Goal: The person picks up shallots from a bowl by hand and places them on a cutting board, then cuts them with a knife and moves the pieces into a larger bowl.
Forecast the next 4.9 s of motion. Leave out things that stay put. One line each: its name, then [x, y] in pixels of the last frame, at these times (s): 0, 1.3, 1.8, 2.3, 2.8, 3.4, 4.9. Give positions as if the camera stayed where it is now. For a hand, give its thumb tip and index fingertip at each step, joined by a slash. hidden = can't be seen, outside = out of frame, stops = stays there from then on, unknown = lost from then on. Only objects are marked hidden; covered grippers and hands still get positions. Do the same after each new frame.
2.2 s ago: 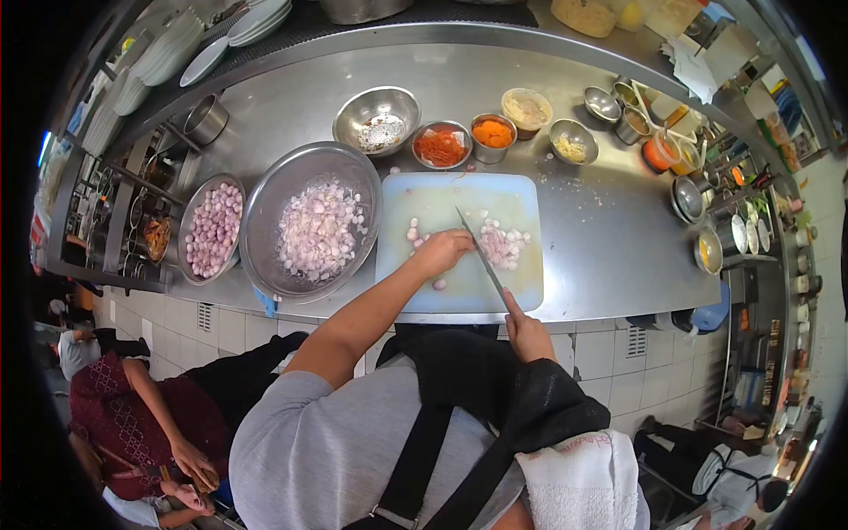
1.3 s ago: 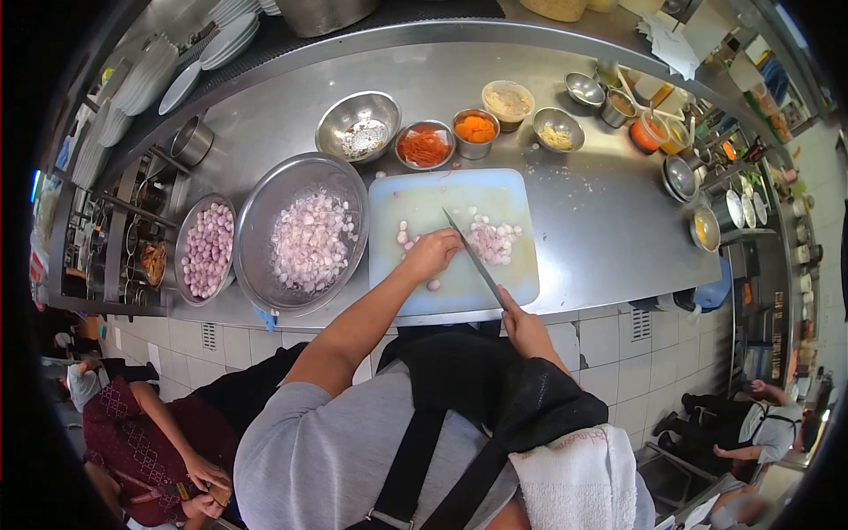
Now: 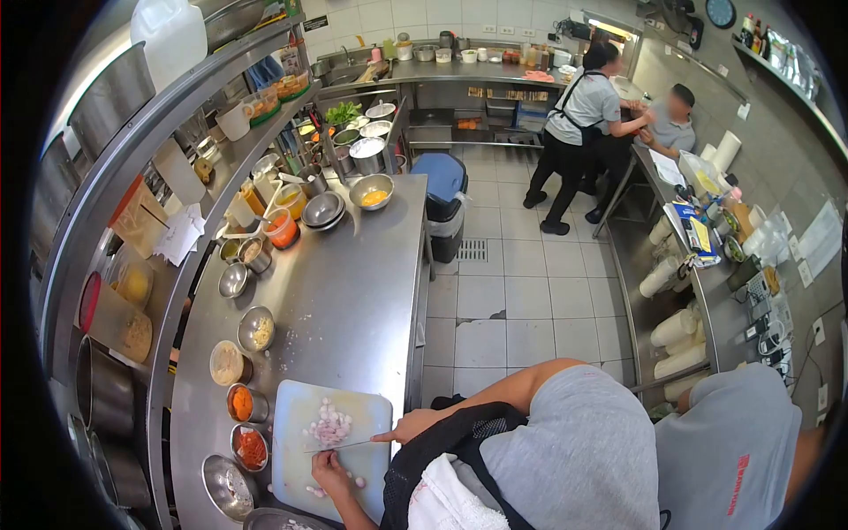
left hand: [333, 452]/[332, 451] [328, 452]/[326, 450] [328, 456]/[326, 454] [328, 456]/[326, 454] [329, 458]/[327, 456] [264, 480]/[255, 487] [325, 456]/[323, 453]
right hand: [403, 440]/[367, 436] [396, 438]/[366, 434] [392, 440]/[365, 435] [396, 437]/[371, 432] [402, 441]/[377, 436] [398, 433]/[369, 429] [389, 427]/[362, 425]

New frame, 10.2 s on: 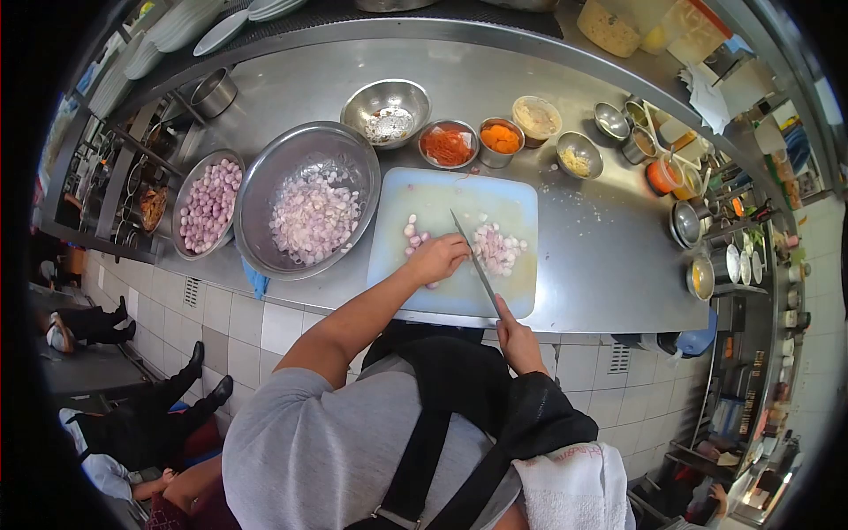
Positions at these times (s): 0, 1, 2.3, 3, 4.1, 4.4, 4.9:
large kitchen knife: [477, 265] [488, 280] [480, 272] [489, 285] [496, 260] [485, 288] [497, 268]
left hand: [462, 255]/[467, 253] [460, 254]/[466, 251] [461, 253]/[464, 251] [462, 254]/[464, 251] [440, 227]/[445, 222] [414, 256]/[417, 247] [441, 258]/[440, 253]
right hand: [500, 321]/[501, 292] [512, 339]/[512, 308] [501, 326]/[501, 300] [515, 340]/[514, 311] [522, 318]/[523, 291] [517, 332]/[514, 308] [527, 318]/[525, 289]

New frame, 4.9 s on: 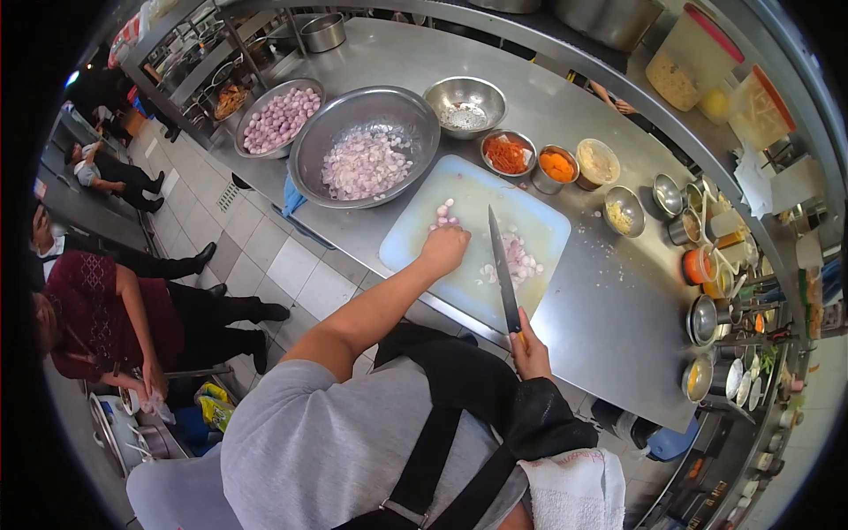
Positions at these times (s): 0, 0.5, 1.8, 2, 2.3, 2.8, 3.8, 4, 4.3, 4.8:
large kitchen knife: [505, 273] [495, 281] [482, 264] [482, 263] [482, 262] [481, 264] [479, 268] [482, 270] [484, 275] [487, 277]
left hand: [460, 246]/[460, 241] [471, 234]/[474, 235] [459, 222]/[461, 222] [471, 241]/[474, 240] [472, 244]/[475, 242] [473, 244]/[476, 244] [472, 245]/[473, 245] [474, 246]/[475, 245] [475, 252]/[477, 248] [475, 246]/[475, 241]
right hand: [513, 332]/[523, 304] [493, 338]/[508, 313] [474, 323]/[489, 297] [473, 324]/[487, 298] [475, 328]/[489, 299] [474, 324]/[490, 297] [475, 327]/[488, 301] [479, 326]/[493, 301] [476, 327]/[490, 306] [474, 334]/[492, 312]

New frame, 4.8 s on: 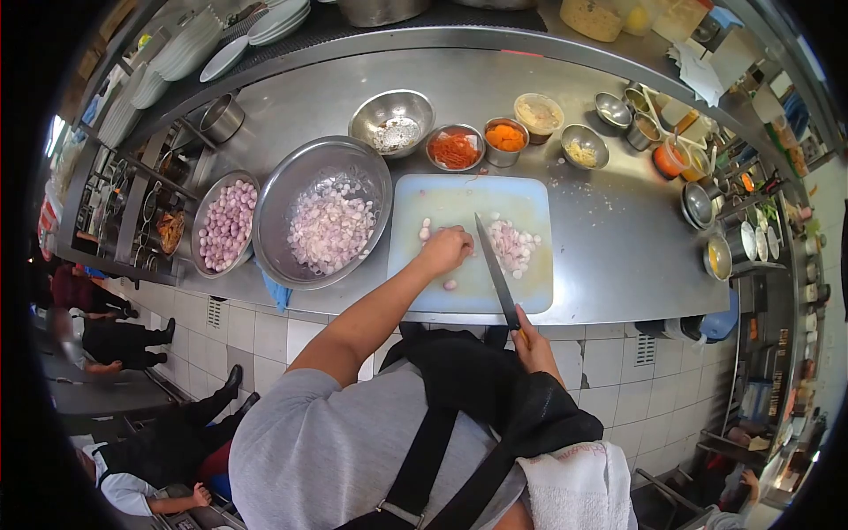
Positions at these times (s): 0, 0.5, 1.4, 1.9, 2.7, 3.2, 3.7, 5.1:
left hand: [471, 250]/[469, 246] [477, 259]/[476, 255] [475, 251]/[475, 250] [473, 250]/[475, 249] [473, 250]/[474, 248] [454, 221]/[457, 214] [457, 236]/[465, 227] [477, 239]/[482, 222]

